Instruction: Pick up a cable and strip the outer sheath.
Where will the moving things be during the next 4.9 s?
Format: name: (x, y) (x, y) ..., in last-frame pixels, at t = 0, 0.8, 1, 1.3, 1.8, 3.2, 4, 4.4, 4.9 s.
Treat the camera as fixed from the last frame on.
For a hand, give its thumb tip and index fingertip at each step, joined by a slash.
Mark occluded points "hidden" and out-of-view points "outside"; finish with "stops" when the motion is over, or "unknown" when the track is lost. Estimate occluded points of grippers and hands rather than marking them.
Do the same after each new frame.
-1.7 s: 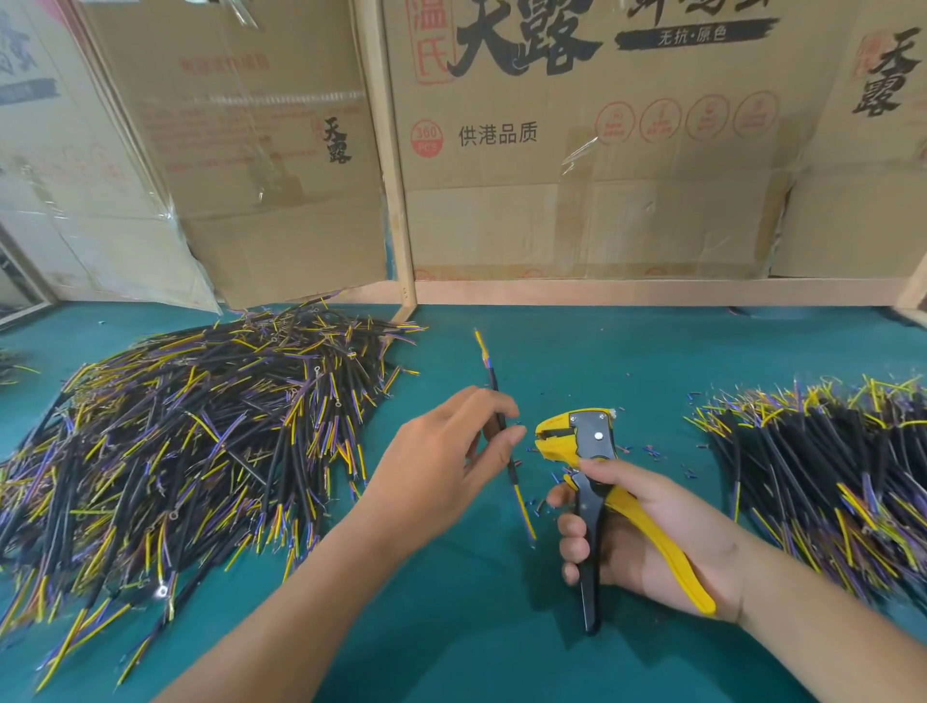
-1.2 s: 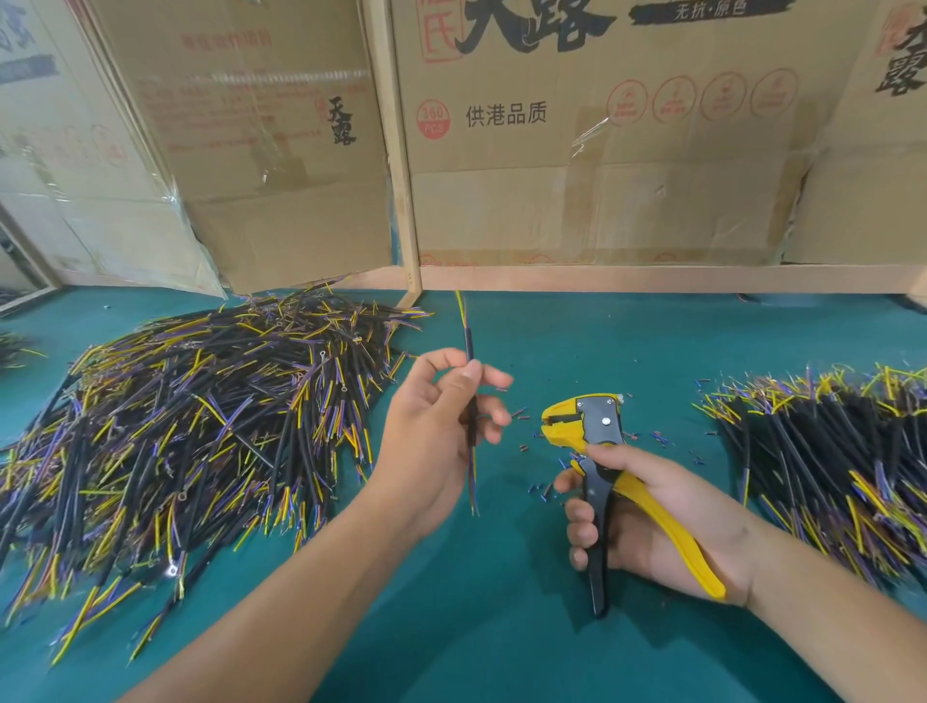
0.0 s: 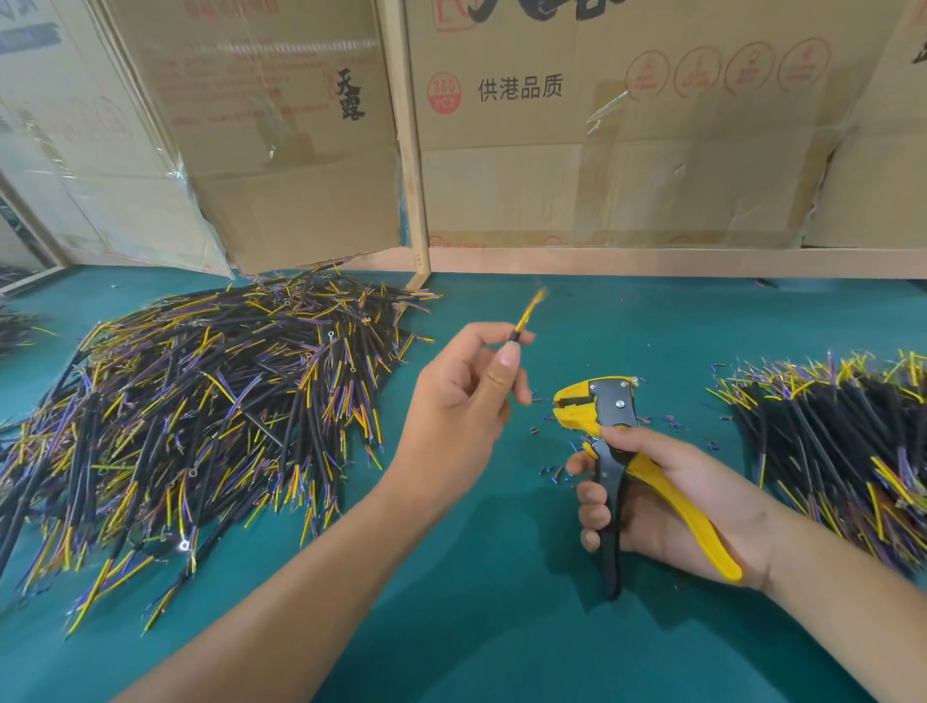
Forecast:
short black cable with yellow and purple wires: (501, 362) (514, 387) (513, 388) (515, 388) (517, 389) (520, 410) (506, 412) (507, 407) (494, 395)
left hand: (513, 346)/(534, 346) (533, 378)/(542, 374) (541, 376)/(543, 380) (533, 377)/(534, 381) (528, 380)/(536, 381) (558, 400)/(545, 395) (520, 403)/(535, 397) (540, 400)/(528, 408) (517, 399)/(525, 383)
right hand: (591, 435)/(565, 475) (592, 432)/(562, 472) (593, 433)/(563, 473) (592, 433)/(564, 473) (590, 435)/(564, 476) (590, 436)/(562, 478) (589, 437)/(562, 476) (591, 435)/(562, 473) (590, 456)/(552, 477)

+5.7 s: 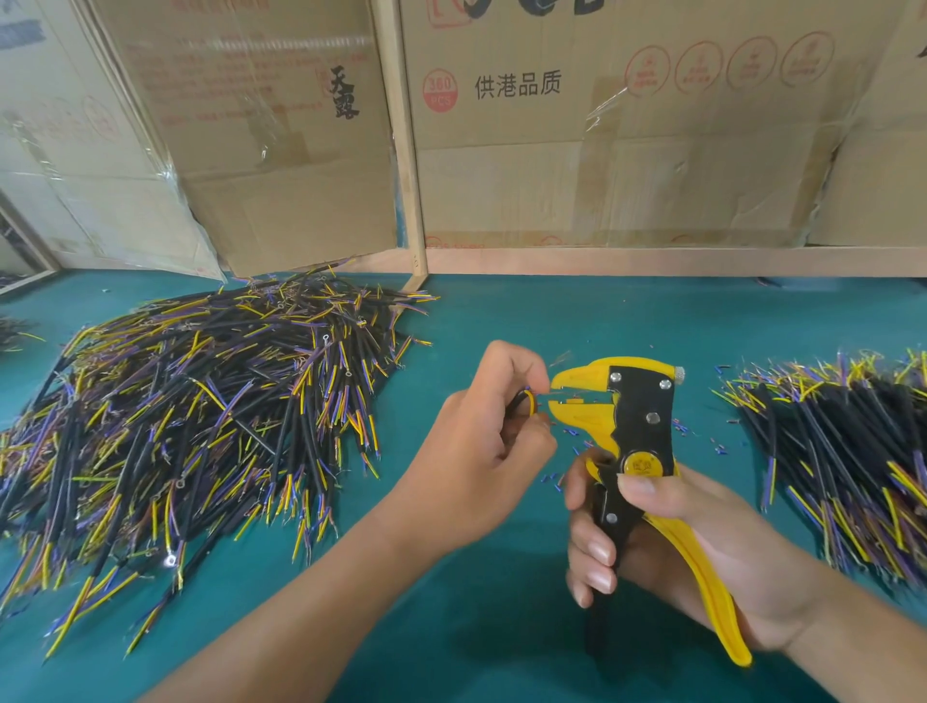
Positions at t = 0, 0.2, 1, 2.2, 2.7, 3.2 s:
yellow and black wire stripper: (639, 480) (638, 482) (654, 469) (651, 456) (649, 457) (624, 481)
short black cable with yellow and purple wires: (513, 407) (513, 407) (520, 414) (491, 404) stops
left hand: (537, 415)/(541, 396) (537, 416)/(540, 393) (543, 420)/(541, 390) (544, 388)/(520, 427) (523, 393)/(530, 432) (511, 408)/(521, 420)
right hand: (608, 485)/(566, 503) (601, 490)/(564, 511) (598, 468)/(596, 518) (601, 458)/(560, 479) (596, 451)/(558, 476) (580, 488)/(534, 503)

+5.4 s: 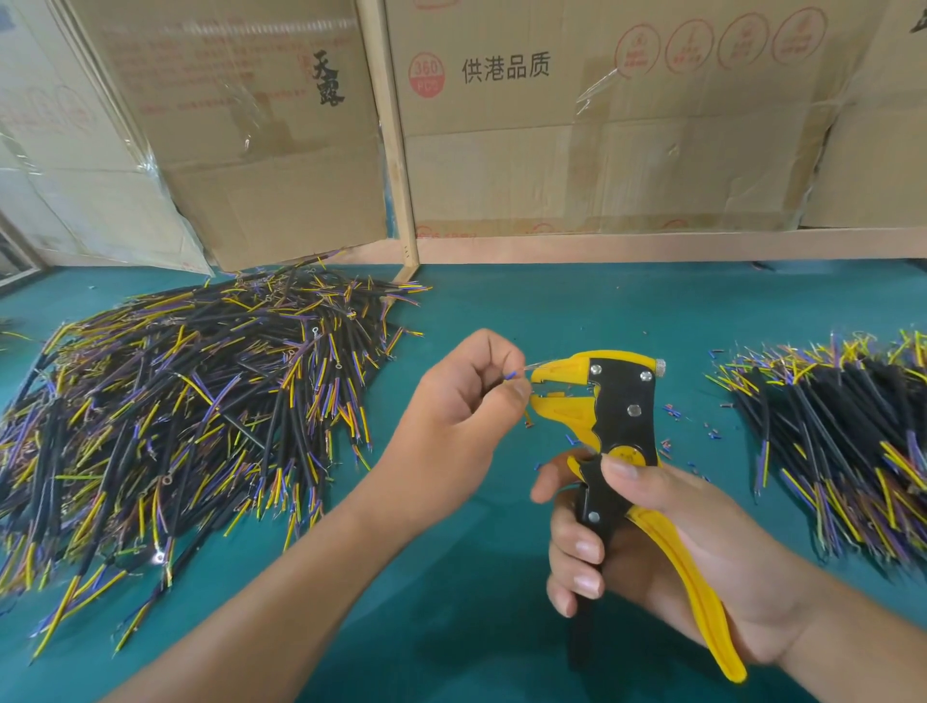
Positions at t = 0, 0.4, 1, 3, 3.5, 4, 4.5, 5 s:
yellow and black wire stripper: hidden (635, 472) (642, 464) hidden hidden hidden (629, 471) (647, 448)
short black cable with yellow and purple wires: (492, 386) (501, 386) (513, 394) hidden hidden hidden (500, 411) (497, 407)

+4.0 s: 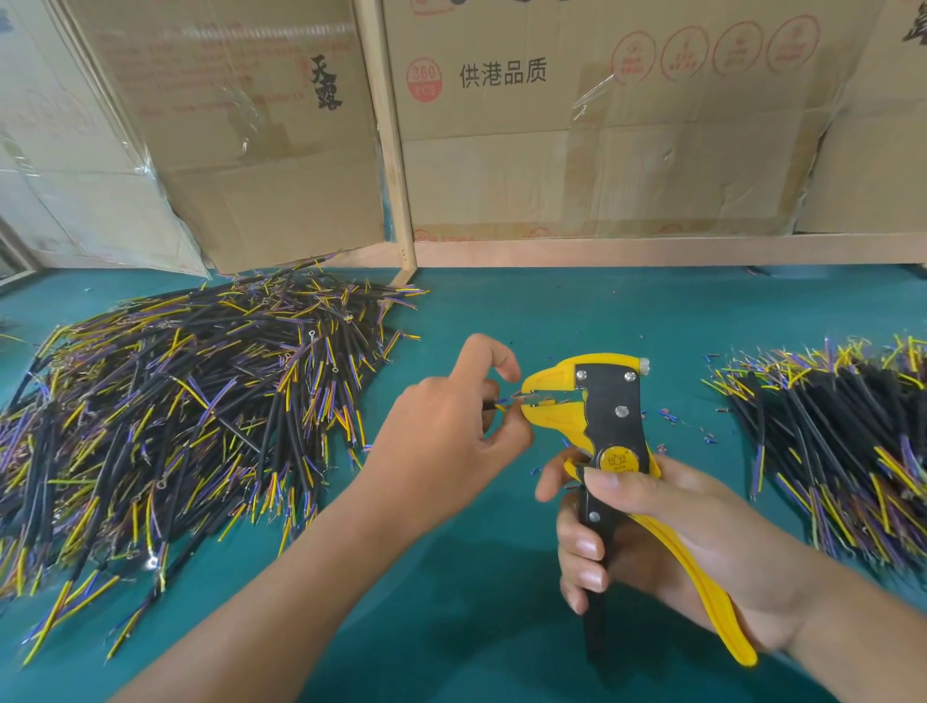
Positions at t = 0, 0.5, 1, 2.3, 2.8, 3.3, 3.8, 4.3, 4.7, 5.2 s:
yellow and black wire stripper: hidden (625, 476) (642, 453) hidden hidden hidden (631, 467) (659, 429) (647, 430) (641, 432)

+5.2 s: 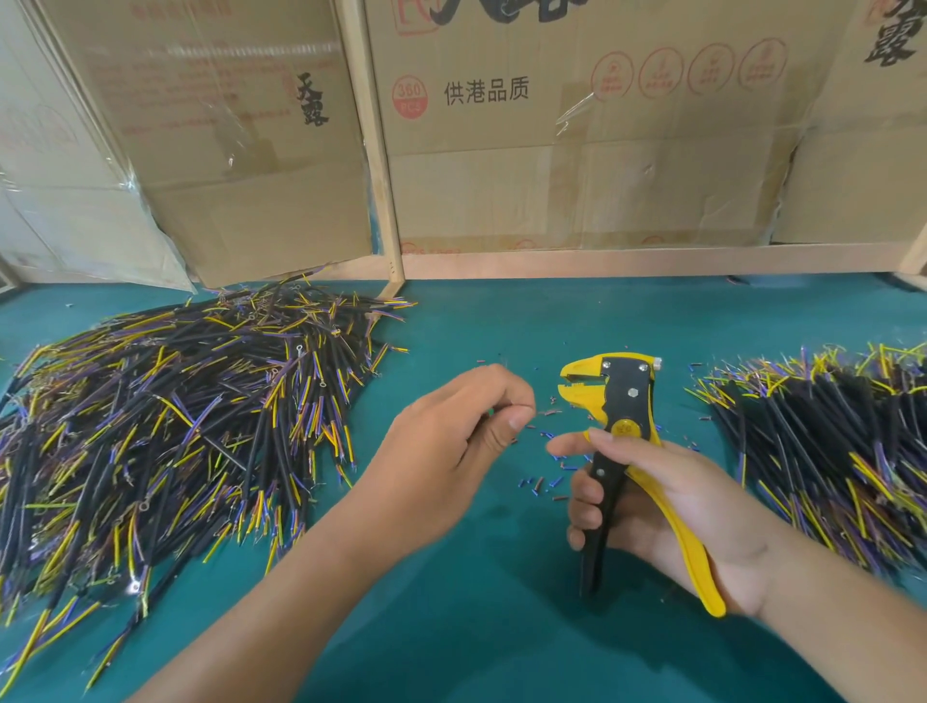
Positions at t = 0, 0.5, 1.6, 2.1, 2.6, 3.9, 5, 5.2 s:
yellow and black wire stripper: (624, 444) (624, 444) (630, 442) (628, 461) (626, 479) (617, 447) stops
short black cable with yellow and purple wires: (485, 419) (496, 429) (747, 376) hidden hidden hidden hidden hidden
left hand: (525, 401)/(520, 419) (535, 416)/(534, 431) (801, 254)/(803, 258) unknown
right hand: (582, 440)/(539, 458) (584, 438)/(539, 459) (586, 436)/(568, 457) unknown

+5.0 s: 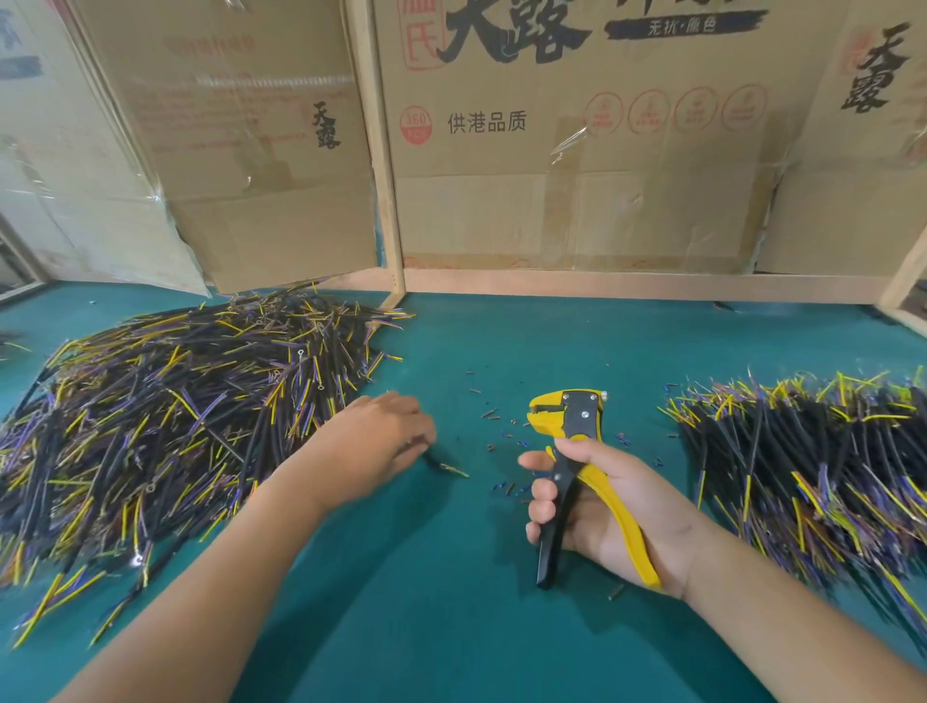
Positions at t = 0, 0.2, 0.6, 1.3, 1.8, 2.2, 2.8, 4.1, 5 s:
short black cable with yellow and purple wires: (424, 454) (415, 451) (414, 392) (461, 425) (479, 418) (469, 431) (446, 405) (454, 414) (462, 422)
left hand: (430, 441)/(429, 441) (434, 449)/(427, 449) (426, 368)/(423, 378) (458, 373)/(452, 357) (497, 405)/(486, 366) (492, 404)/(484, 374) (471, 395)/(470, 378) (473, 403)/(485, 386) (455, 427)/(479, 429)

